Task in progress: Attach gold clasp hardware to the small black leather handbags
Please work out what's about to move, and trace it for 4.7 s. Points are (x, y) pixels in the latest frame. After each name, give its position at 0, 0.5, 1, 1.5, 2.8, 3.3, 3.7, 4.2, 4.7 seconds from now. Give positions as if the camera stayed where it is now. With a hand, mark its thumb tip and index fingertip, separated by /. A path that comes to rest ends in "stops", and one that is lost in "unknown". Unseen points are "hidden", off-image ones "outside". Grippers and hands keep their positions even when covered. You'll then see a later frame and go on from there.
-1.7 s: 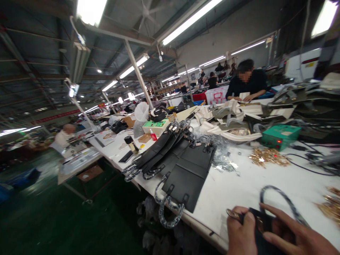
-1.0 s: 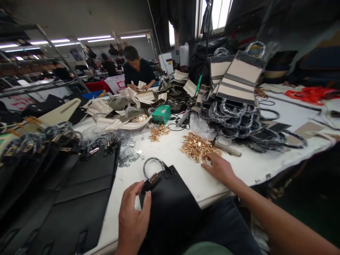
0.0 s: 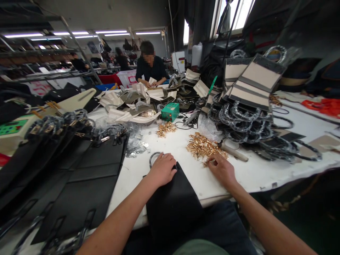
small black leather handbag panel with gold strap: (173, 200) (174, 198) (177, 201) (178, 200) (173, 210) (174, 212) (176, 208) (175, 206) (177, 203)
small gold stud fitting: (209, 162) (201, 160) (183, 175) (184, 177) (177, 177) (177, 177) (180, 176) stops
left hand: (176, 170)/(177, 167) (178, 169)/(179, 164) (178, 169)/(187, 162) (184, 167)/(189, 165) (169, 178)/(165, 177) (171, 191)/(167, 190) (171, 188)/(170, 187) (175, 184)/(172, 184) (178, 181)/(178, 177)
right hand: (210, 162)/(209, 162) (198, 164)/(199, 159) (184, 179)/(182, 177) (183, 182)/(184, 178) (178, 176)/(178, 173) (180, 180)/(178, 179) (182, 179)/(181, 178) (182, 180)/(178, 174) (184, 179)/(179, 177)

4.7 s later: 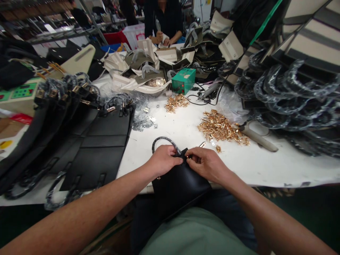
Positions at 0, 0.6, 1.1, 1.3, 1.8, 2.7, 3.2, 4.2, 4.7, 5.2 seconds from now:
small black leather handbag panel with gold strap: (180, 184) (181, 183) (182, 182) (183, 181) (184, 182) (132, 170) (160, 176) (174, 163) (172, 160) (172, 160)
small gold stud fitting: (188, 157) (187, 160) hidden hidden hidden hidden (160, 137) (180, 143) stops
gold turn-lock clasp piece: hidden hidden hidden hidden hidden hidden hidden (169, 107) (169, 113) (160, 110)
left hand: (183, 162)/(184, 158) (183, 163)/(187, 160) (169, 154)/(175, 153) (149, 164)/(147, 152) (160, 182)/(159, 171) (100, 149)/(119, 134) (126, 167)/(130, 156) (151, 146)/(143, 134) (165, 114)/(165, 112) (161, 112)/(161, 111)
right hand: (190, 161)/(185, 158) (191, 161)/(186, 151) (189, 162)/(196, 161) (192, 164)/(198, 162) (188, 167)/(193, 163) unknown

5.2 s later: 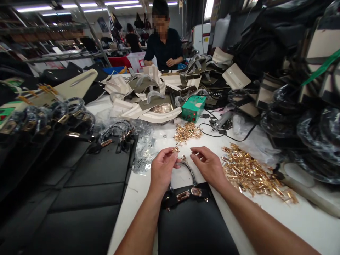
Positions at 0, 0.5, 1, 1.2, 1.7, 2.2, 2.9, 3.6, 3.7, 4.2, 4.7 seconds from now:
small black leather handbag panel with gold strap: (194, 225) (194, 225) (194, 225) (194, 225) (194, 225) (194, 225) (194, 225) (194, 225) (194, 225) (182, 218) (181, 224)
gold turn-lock clasp piece: (176, 150) (180, 154) (179, 154) (180, 153) (182, 159) (181, 155) (182, 158) (181, 156) (181, 158) (187, 237) (195, 224)
left hand: (178, 154)/(176, 150) (181, 157)/(179, 154) (181, 157)/(179, 154) (181, 157)/(181, 153) (182, 161)/(182, 158) (181, 160)/(181, 154) (183, 162)/(184, 156) (181, 161)/(181, 155) (183, 163)/(183, 157) (169, 208)/(166, 192) (167, 207)/(155, 192)
right hand: (191, 156)/(190, 151) (185, 159)/(182, 155) (184, 156)/(183, 155) (184, 155)/(183, 156) (183, 161)/(184, 163) (185, 157)/(184, 155) (186, 155)/(185, 161) (182, 160)/(180, 155) (182, 161)/(180, 155) (187, 250)/(186, 248) (198, 232)/(190, 219)

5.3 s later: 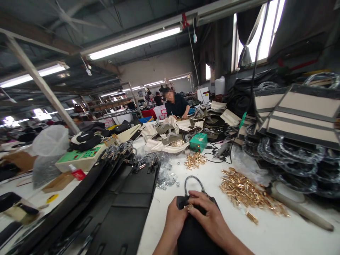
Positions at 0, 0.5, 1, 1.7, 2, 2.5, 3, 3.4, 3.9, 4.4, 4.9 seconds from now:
small black leather handbag panel with gold strap: (195, 232) (207, 243) (209, 251) (209, 250) (209, 246) (199, 231) (199, 229) (199, 229) (209, 250) (200, 232) (199, 226)
gold turn-lock clasp piece: (189, 207) (193, 186) (197, 200) (194, 202) (192, 201) (191, 204) (191, 203) (191, 203) (192, 203) (192, 205) (193, 207)
left hand: (192, 204)/(188, 200) (180, 196)/(184, 200) (179, 199)/(191, 203) (177, 199)/(190, 202) (177, 199)/(190, 200) (176, 200)/(191, 201) (176, 199)/(189, 200) (177, 199)/(190, 199) (175, 198)/(192, 203) (175, 198)/(190, 201) (173, 200)/(189, 201)
right hand: (191, 207)/(188, 204) (194, 190)/(193, 186) (201, 204)/(198, 202) (196, 204)/(192, 202) (194, 205)/(191, 206) (193, 207)/(192, 206) (192, 205)/(195, 210) (191, 207)/(193, 207) (193, 206)/(194, 206) (193, 209)/(194, 210) (193, 209)/(193, 214)

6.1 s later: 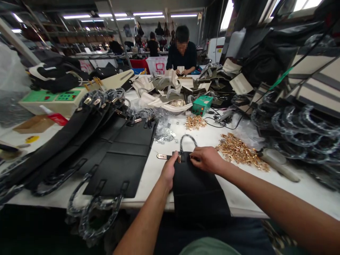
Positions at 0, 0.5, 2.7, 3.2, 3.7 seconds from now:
small black leather handbag panel with gold strap: (198, 188) (199, 188) (208, 201) outside hidden
gold turn-lock clasp piece: (191, 157) (191, 158) (202, 166) hidden hidden
left hand: (178, 153)/(185, 154) (178, 153)/(185, 154) (181, 161)/(202, 163) unknown
right hand: (193, 159)/(193, 161) (193, 160)/(192, 160) outside/(237, 235) outside/(283, 233) outside/(230, 225)

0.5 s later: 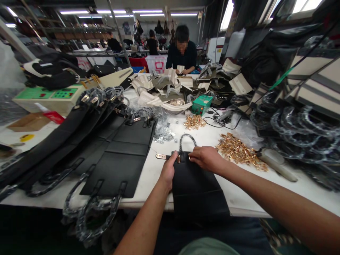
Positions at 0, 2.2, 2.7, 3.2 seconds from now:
small black leather handbag panel with gold strap: (198, 188) (207, 201) hidden hidden
gold turn-lock clasp piece: (190, 157) (202, 165) hidden hidden
left hand: (177, 152)/(184, 153) (180, 160)/(202, 162) unknown
right hand: (192, 160)/(191, 160) outside/(238, 236) outside/(287, 234) outside/(234, 228)

